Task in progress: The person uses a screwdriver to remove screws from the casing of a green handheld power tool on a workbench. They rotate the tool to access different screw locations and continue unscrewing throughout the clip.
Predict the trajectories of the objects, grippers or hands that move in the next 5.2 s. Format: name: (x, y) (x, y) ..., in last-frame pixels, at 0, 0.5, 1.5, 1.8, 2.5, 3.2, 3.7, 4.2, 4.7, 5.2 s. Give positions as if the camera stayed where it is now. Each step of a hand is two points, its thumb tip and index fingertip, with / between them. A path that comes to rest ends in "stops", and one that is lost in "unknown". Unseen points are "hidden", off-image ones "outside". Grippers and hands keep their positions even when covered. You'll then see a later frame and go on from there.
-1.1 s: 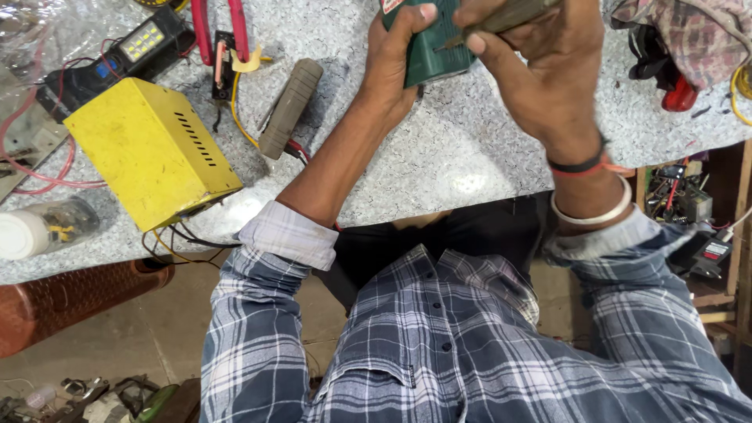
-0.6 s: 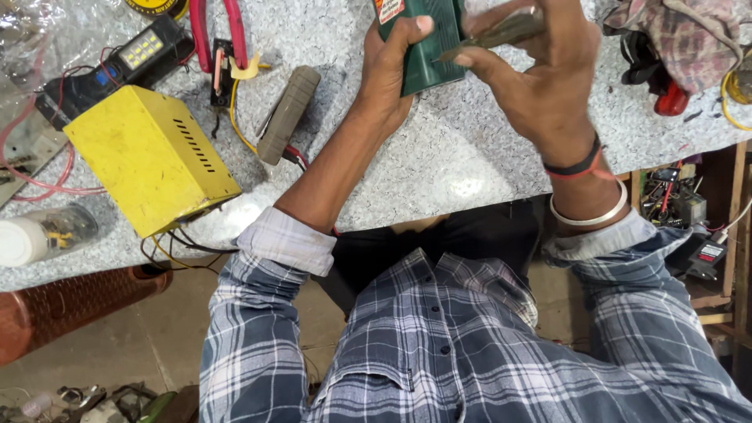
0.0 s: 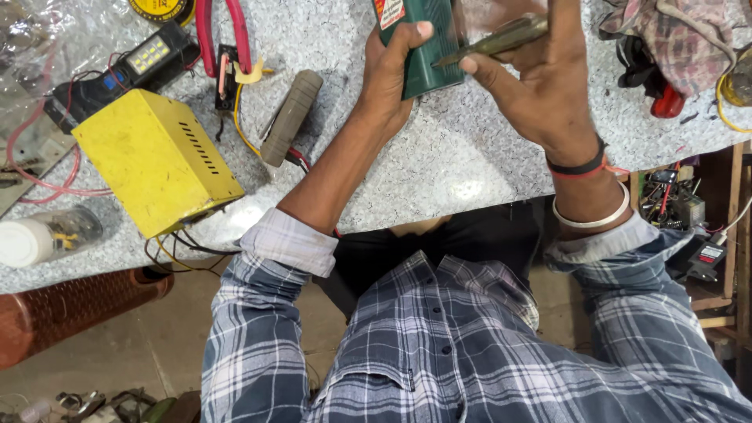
green flashlight with red sticker: (423, 42) (420, 19) (415, 7) (416, 5) (416, 2) outside outside outside (440, 4) (439, 9)
small translucent screwdriver: (498, 41) (496, 35) (494, 41) (493, 38) (494, 51) (488, 106) (489, 119) (484, 115) (482, 116) (477, 122)
left hand: (423, 33)/(432, 11) (423, 31)/(430, 9) (422, 33)/(426, 7) (422, 30)/(427, 5) (426, 36)/(426, 4) (449, 66)/outside (455, 79)/outside (453, 78)/outside (452, 82)/outside (448, 86)/outside
right hand: (462, 50)/outside (463, 49)/outside (455, 52)/outside (453, 45)/outside (459, 65)/outside (480, 113)/(490, 103) (468, 137)/(491, 106) (466, 129)/(483, 115) (465, 130)/(479, 112) (461, 135)/(472, 117)

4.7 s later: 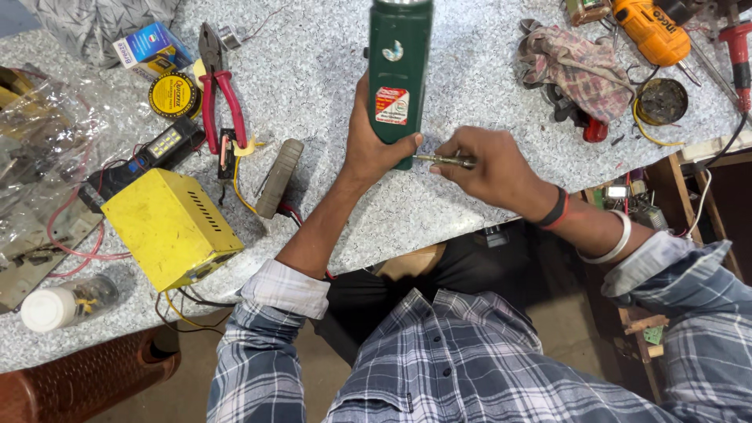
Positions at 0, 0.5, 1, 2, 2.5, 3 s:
green flashlight with red sticker: (398, 78) (398, 81) (402, 82) (399, 78) (387, 115) (389, 112)
small translucent screwdriver: (449, 160) (446, 165) (447, 167) (442, 157) (451, 159) (371, 197)
left hand: (419, 135)/(383, 67) (416, 139)/(383, 71) (418, 139)/(384, 68) (418, 138)/(382, 68) (381, 95)/(373, 77) (366, 74)/(375, 75)
right hand: (436, 173)/(446, 156) (434, 177)/(441, 162) (434, 178)/(444, 160) (431, 159)/(438, 172) (434, 172)/(440, 161) (379, 198)/(363, 190)

